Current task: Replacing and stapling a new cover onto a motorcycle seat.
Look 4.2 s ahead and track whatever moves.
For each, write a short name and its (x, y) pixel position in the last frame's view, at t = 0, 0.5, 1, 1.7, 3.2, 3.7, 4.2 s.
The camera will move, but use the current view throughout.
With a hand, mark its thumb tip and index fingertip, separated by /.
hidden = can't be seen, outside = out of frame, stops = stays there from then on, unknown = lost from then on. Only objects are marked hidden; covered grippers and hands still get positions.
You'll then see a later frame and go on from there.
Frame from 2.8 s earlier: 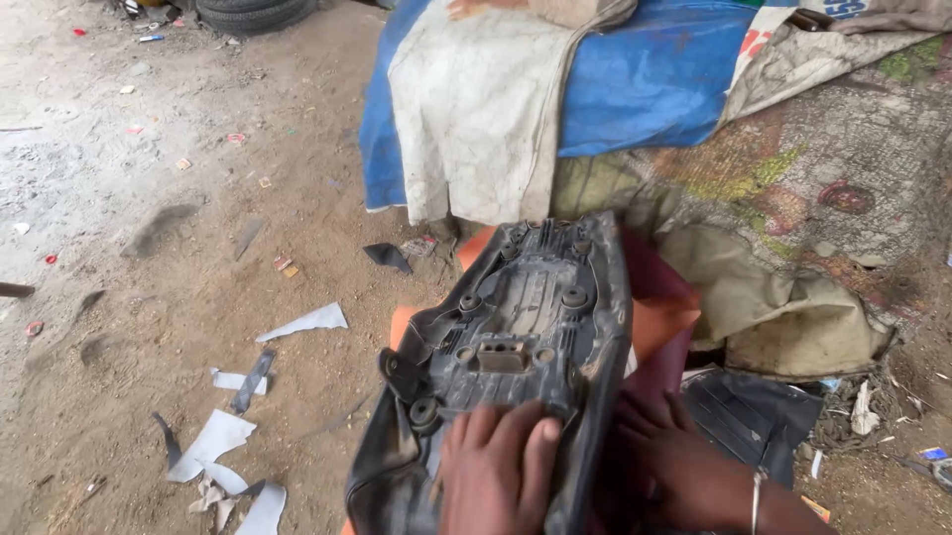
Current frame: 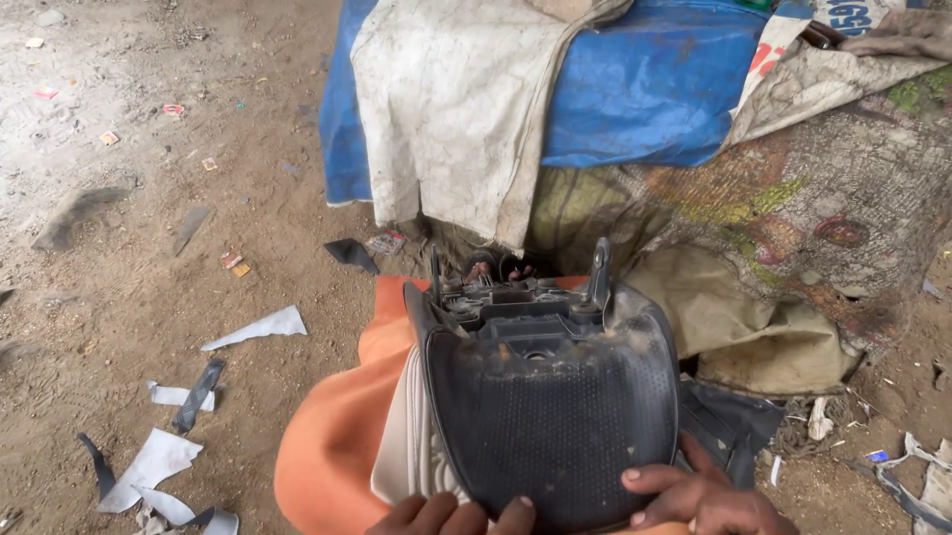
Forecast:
black motorcycle seat: (547, 394) (562, 373) (563, 379) (588, 244) (550, 391) (539, 384) (564, 385)
maroon and black seat cover with orange lining: (357, 438) (372, 408) (369, 425) (578, 348) (402, 393) (556, 513) outside
right hand: (699, 514)/(688, 511) (668, 481)/(660, 477) (682, 485)/(660, 453) (724, 348)/(713, 345) (669, 531)/(664, 527) (633, 508)/(651, 494) outside

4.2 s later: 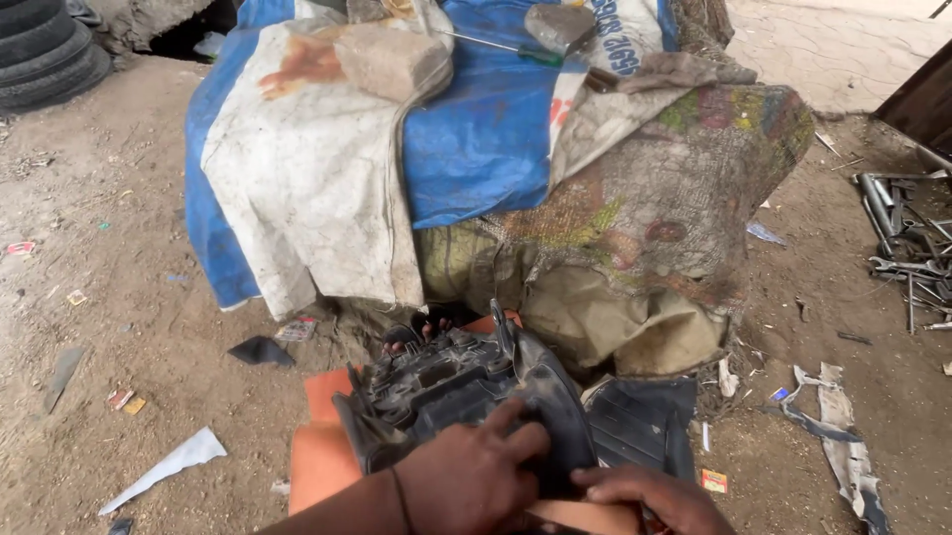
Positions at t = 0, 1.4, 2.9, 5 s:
black motorcycle seat: (469, 409) (482, 387) (443, 387) (460, 378)
maroon and black seat cover with orange lining: (550, 513) (616, 467) (341, 487) (328, 405)
left hand: (528, 519)/(510, 493) (599, 517)/(574, 498) unknown
right hand: (610, 524)/(604, 498) outside/(588, 508) (542, 438)/(537, 422) unknown

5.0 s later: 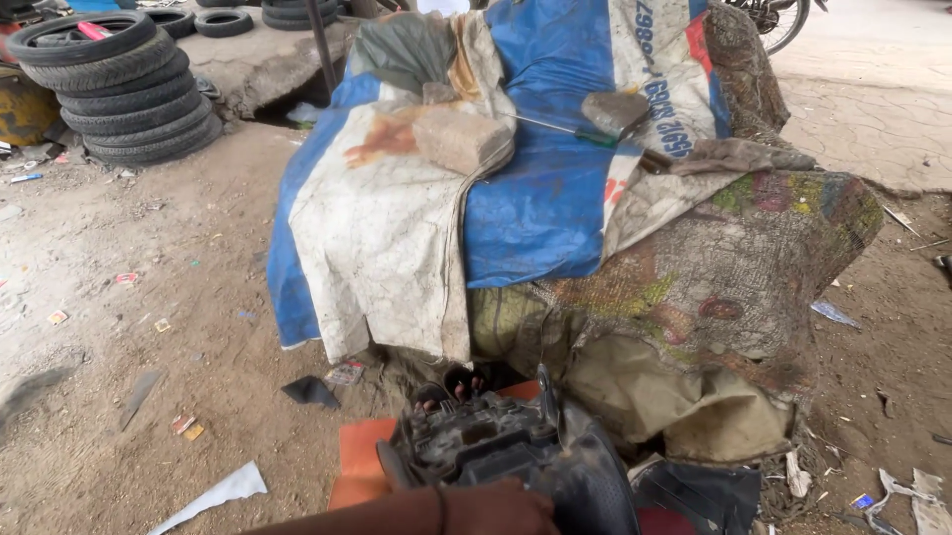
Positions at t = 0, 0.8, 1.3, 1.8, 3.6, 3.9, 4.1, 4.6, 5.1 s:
black motorcycle seat: (498, 453) (504, 451) (508, 449) (494, 458) (496, 485) (493, 458) (504, 450) (501, 446) (489, 450)
maroon and black seat cover with orange lining: (364, 468) (487, 532) outside outside outside outside outside outside outside

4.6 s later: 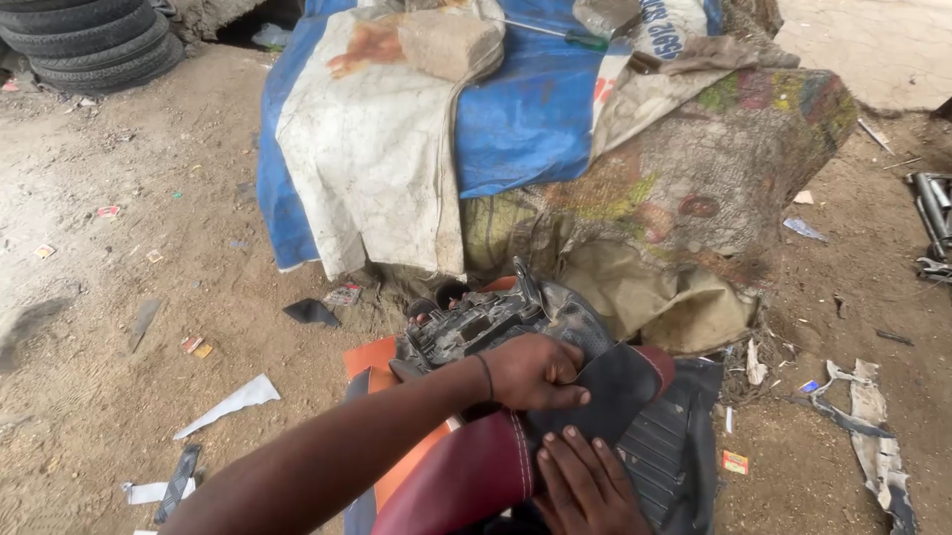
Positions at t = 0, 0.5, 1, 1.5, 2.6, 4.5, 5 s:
black motorcycle seat: (491, 327) (480, 330) (505, 334) (475, 322) (468, 350) hidden (553, 333)
maroon and black seat cover with orange lining: (543, 431) (523, 437) (523, 425) (492, 425) (521, 445) hidden (634, 407)
left hand: (584, 401)/(546, 392) (580, 398)/(545, 391) (577, 385)/(539, 376) (538, 373)/(535, 363) (510, 432)/(491, 406) unknown
right hand: (537, 492)/(544, 451) (535, 473)/(529, 433) (523, 456)/(516, 412) (520, 399)/(508, 317) (529, 409)/(553, 394) (689, 530)/(684, 528) unknown

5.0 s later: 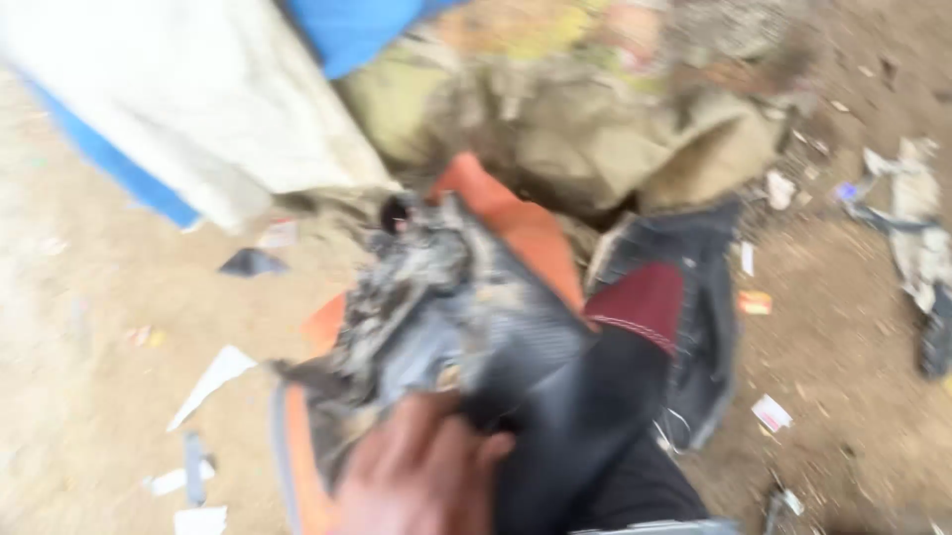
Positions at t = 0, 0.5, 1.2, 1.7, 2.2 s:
black motorcycle seat: (446, 327) (326, 342) (371, 316) (359, 390) (297, 401)
maroon and black seat cover with orange lining: (580, 416) (447, 417) (501, 431) (468, 530) (440, 484)
silver staple gun: hidden (632, 503) (547, 521) (635, 510) (609, 480)
left hand: (488, 450)/(453, 454) (412, 462)/(387, 459) (453, 461)/(446, 451) (444, 534)/(437, 507) (465, 473)/(396, 474)

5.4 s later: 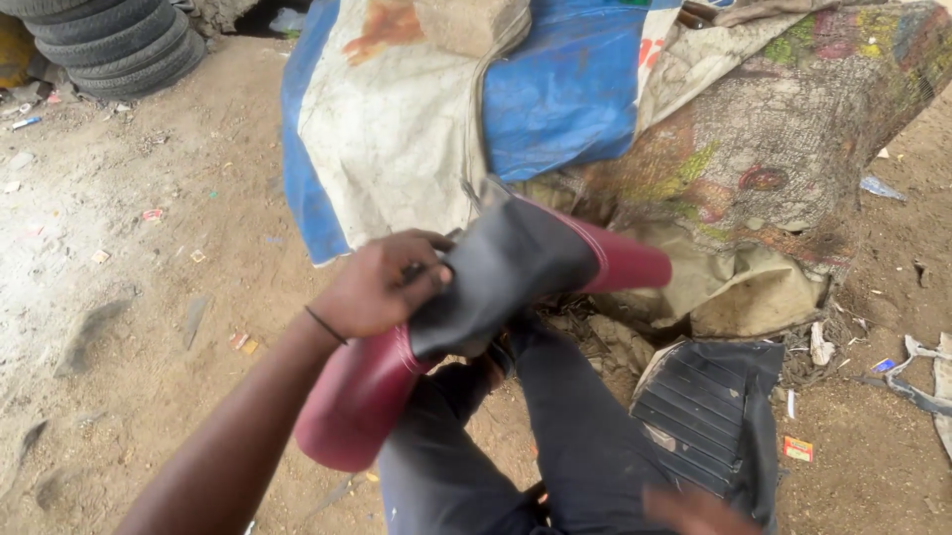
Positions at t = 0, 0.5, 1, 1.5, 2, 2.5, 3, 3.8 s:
black motorcycle seat: (469, 275) (490, 302) (478, 291) (486, 280) (519, 295) (538, 343) (546, 329) (540, 330)
maroon and black seat cover with orange lining: (491, 282) (501, 362) (481, 334) (488, 319) (529, 366) (573, 442) (589, 411) (584, 393)
left hand: (446, 275)/(438, 270) (470, 349)/(458, 346) (475, 310)/(446, 303) (464, 290)/(441, 300) (528, 344)/(502, 348) (581, 438)/(543, 420) (600, 396)/(558, 405) (563, 375)/(543, 388)
right hand: (657, 521)/(652, 448) (569, 327)/(554, 303) (515, 273)/(517, 252) (519, 267)/(526, 241) (578, 332)/(550, 296) (597, 399)/(607, 379) (597, 438)/(620, 410) (577, 430)/(587, 425)

